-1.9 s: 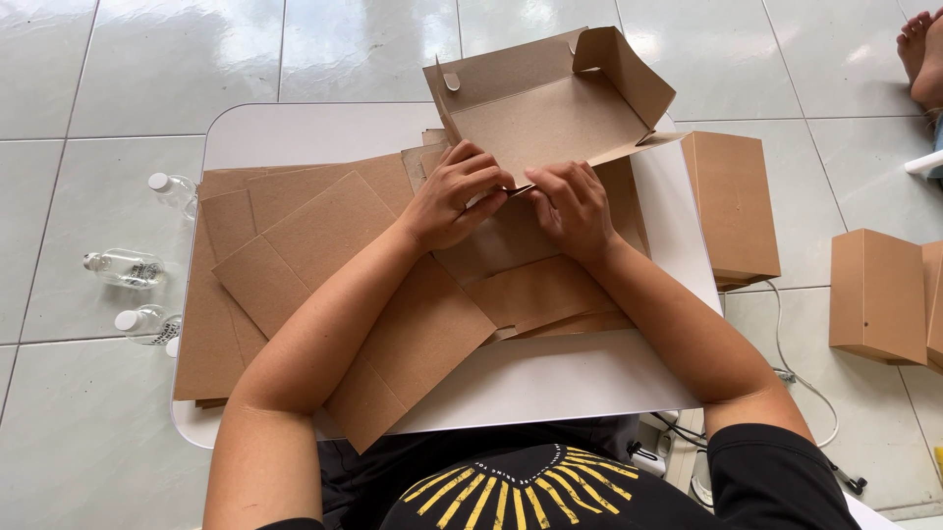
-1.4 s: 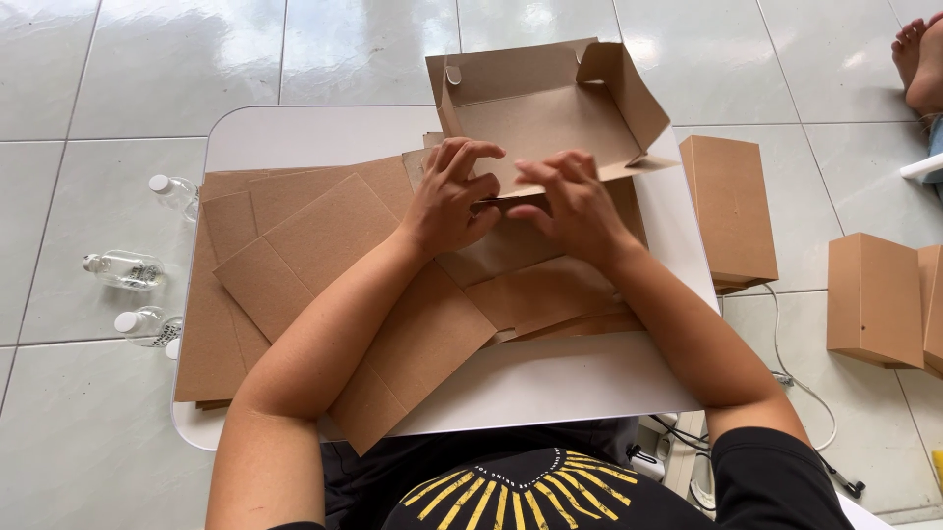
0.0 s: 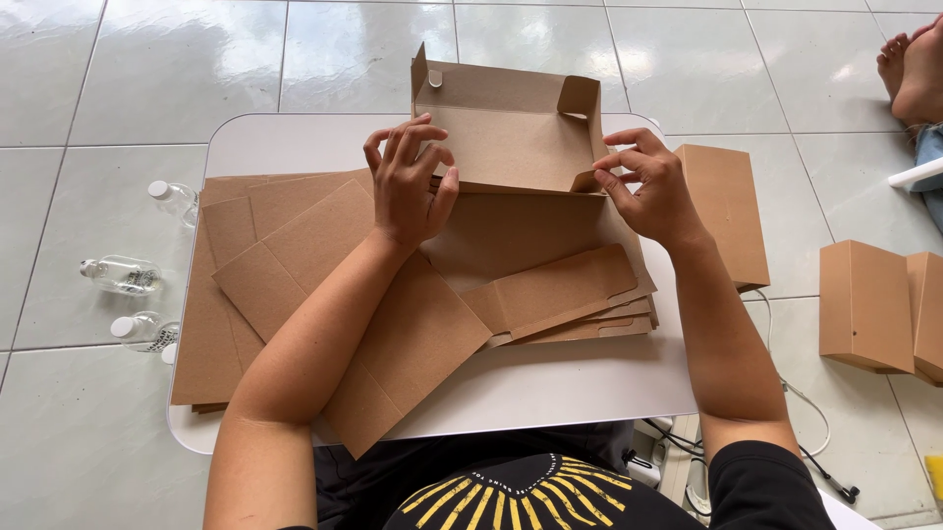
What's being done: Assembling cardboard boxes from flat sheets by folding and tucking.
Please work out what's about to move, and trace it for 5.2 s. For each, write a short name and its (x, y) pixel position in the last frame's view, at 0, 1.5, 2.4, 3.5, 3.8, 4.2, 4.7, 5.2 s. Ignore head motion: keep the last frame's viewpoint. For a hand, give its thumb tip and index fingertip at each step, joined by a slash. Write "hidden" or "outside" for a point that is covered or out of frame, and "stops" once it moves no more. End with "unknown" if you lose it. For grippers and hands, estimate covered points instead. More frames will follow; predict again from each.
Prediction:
open brown cardboard box tray: (508, 135) (477, 134) (470, 131) (466, 124) (470, 133) (465, 130) (456, 147) (454, 148)
left hand: (453, 171)/(454, 169) (549, 192)/(555, 191) (551, 169)/(565, 167) (555, 174)/(568, 176) (549, 174)/(560, 179) (544, 178)/(561, 184) (543, 186)/(563, 189) (546, 185)/(564, 186)
right hand: (595, 170)/(593, 168) (569, 204)/(573, 201) (573, 188)/(566, 194) (576, 183)/(569, 193) (571, 180)/(569, 177) (573, 182)/(572, 188) (568, 185)/(575, 192) (565, 186)/(569, 190)

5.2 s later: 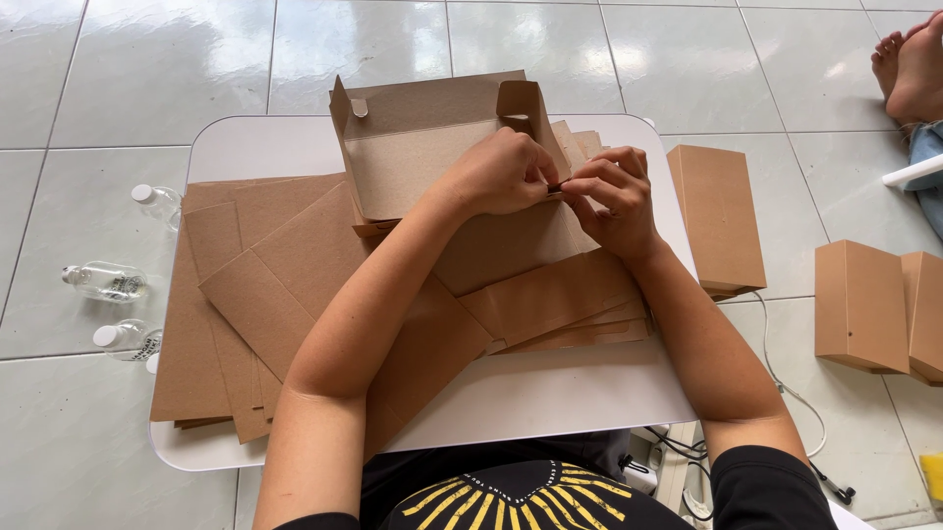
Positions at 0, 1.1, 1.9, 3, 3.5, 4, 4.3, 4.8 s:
open brown cardboard box tray: (443, 147) (444, 151) (443, 148) (522, 167) (502, 149) (538, 165) (554, 157) (557, 132)
left hand: (537, 185)/(555, 186) (548, 211)/(557, 197) (541, 196)/(536, 200) (418, 156)/(427, 172) (455, 222)/(436, 200) (476, 212)/(454, 216) (473, 229)/(461, 223) (482, 232)/(479, 226)
right hand: (556, 186)/(561, 190) (557, 186)/(560, 178) (557, 189)/(563, 194) (739, 164)/(712, 127) (503, 252)/(497, 215) (495, 254)/(487, 245) (509, 257)/(498, 246) (513, 245)/(505, 241)

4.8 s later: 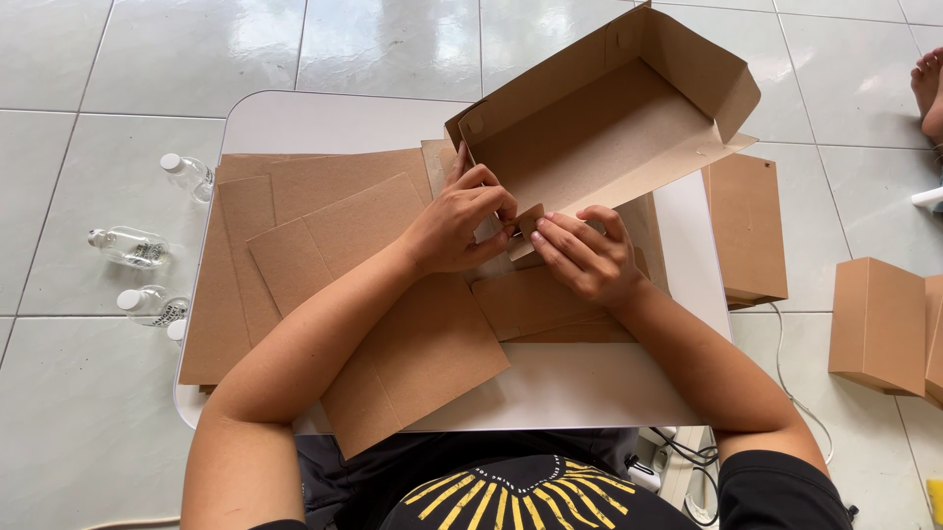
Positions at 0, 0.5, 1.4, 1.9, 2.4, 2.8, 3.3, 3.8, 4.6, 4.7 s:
open brown cardboard box tray: (597, 130) (599, 127) (596, 123) (591, 126) (571, 140) (571, 140) (571, 140) (572, 141) (559, 150) (560, 151)
left hand: (511, 227)/(508, 221) (510, 227)/(512, 221) (510, 223)/(519, 214) (509, 226)/(521, 216) (507, 220)/(518, 219) (511, 234)/(516, 224) (510, 232)/(506, 220) (506, 231)/(500, 220) (489, 232)/(485, 223) (488, 230)/(484, 224)
right hand: (544, 242)/(535, 238) (544, 238)/(535, 235) (541, 238)/(534, 236) (538, 230)/(533, 226) (545, 229)/(535, 223) (538, 214)/(533, 215) (526, 220)/(522, 211) (534, 235)/(545, 181) (690, 137)/(689, 135) (702, 132)/(696, 135)

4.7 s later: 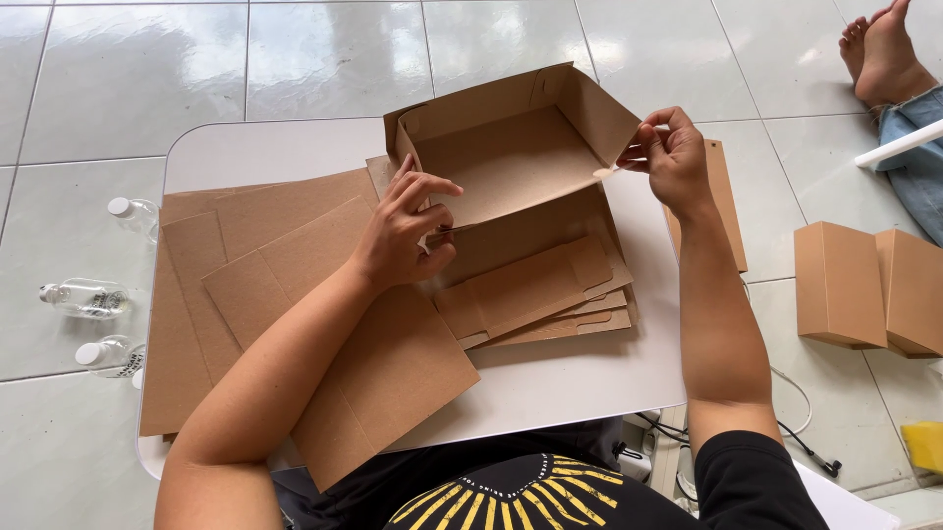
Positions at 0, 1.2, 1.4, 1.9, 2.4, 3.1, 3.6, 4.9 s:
open brown cardboard box tray: (511, 155) (502, 149) (479, 151) (469, 150) (463, 143) (461, 144) (460, 141) (459, 136)
left hand: (448, 240)/(443, 235) (527, 199)/(513, 178) (542, 179)/(549, 159) (551, 181)/(554, 178) (548, 157)/(555, 152) (551, 164)/(559, 152) (551, 161)/(564, 149) (556, 155)/(563, 141)
right hand: (647, 124)/(642, 127) (602, 157)/(607, 150) (594, 165)/(599, 156) (584, 208)/(593, 177) (583, 163)/(580, 163) (579, 162)/(571, 165) stops

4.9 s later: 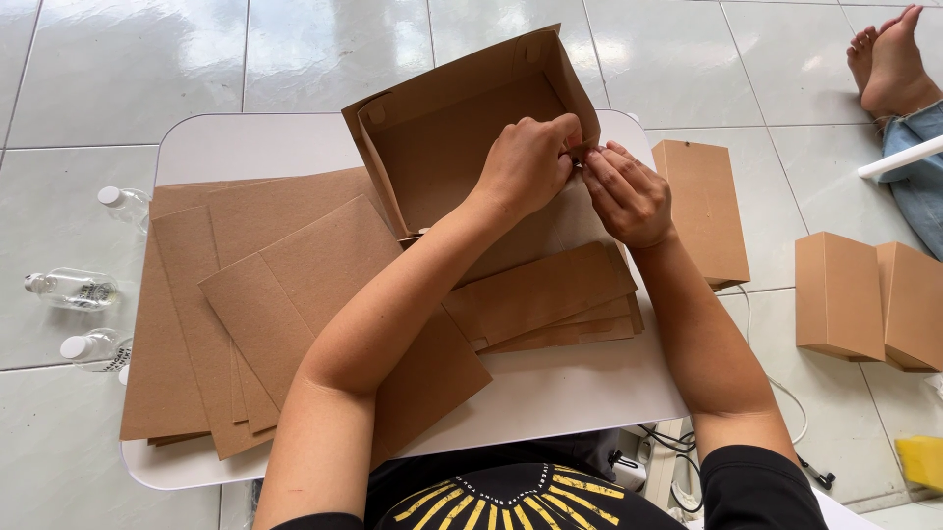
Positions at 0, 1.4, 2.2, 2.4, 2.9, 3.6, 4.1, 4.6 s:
open brown cardboard box tray: (464, 135) (467, 141) (465, 136) (465, 136) (468, 137) (462, 153) (483, 143) (527, 150)
left hand: (563, 160)/(572, 146) (561, 158)/(571, 152) (600, 127)/(587, 170) (602, 131)/(589, 172) (604, 164)/(587, 178) (541, 185)/(558, 183) (605, 203)/(585, 131) (416, 120)/(387, 117)
right hand: (588, 169)/(581, 164) (592, 156)/(589, 157) (595, 154)/(590, 158) (594, 153)/(591, 157) (594, 153)/(598, 166) (575, 169)/(575, 170) (583, 182)/(589, 184) (550, 226)/(587, 188)

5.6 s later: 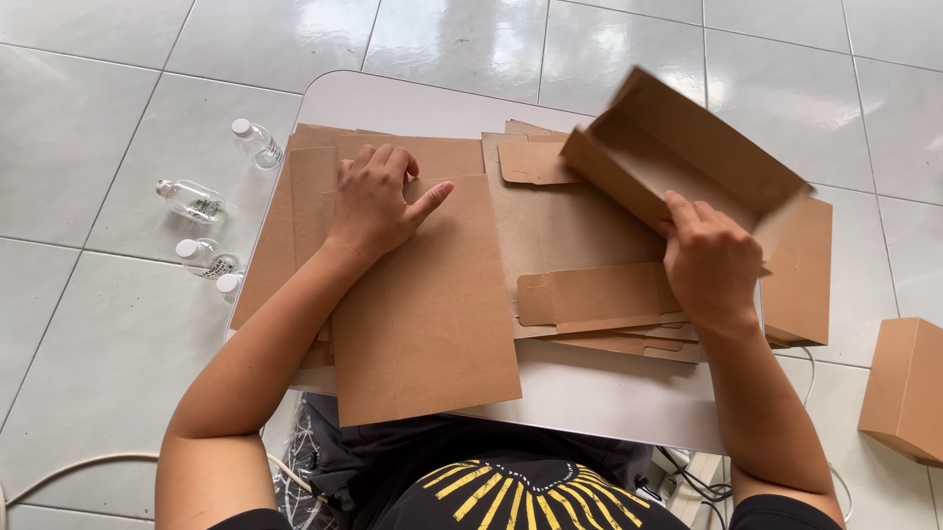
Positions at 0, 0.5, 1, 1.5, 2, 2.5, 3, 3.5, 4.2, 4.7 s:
open brown cardboard box tray: (685, 169) (720, 184) (726, 195) stops
flat creased cardboard sleeve: (421, 297) (408, 277) (492, 143) (530, 155) (520, 161) (485, 183) (476, 193) (478, 192) (474, 193) (492, 181)
left hand: (449, 188)/(412, 179) (434, 146)/(393, 162) outside/(381, 36) (422, 4)/(436, 51) outside/(424, 60) (500, 174)/(478, 105) (505, 176)/(495, 130) (529, 214)/(525, 155) (536, 198)/(518, 140) (444, 93)/(429, 78)
right hand: (666, 224)/(671, 198) (640, 230)/(690, 182) (583, 268)/(605, 212) (607, 268)/(629, 228) (610, 240)/(613, 211) (579, 248)/(563, 209) (577, 257)/(545, 221) (573, 256)/(547, 220) (575, 258)/(543, 220) (594, 244)/(585, 201)

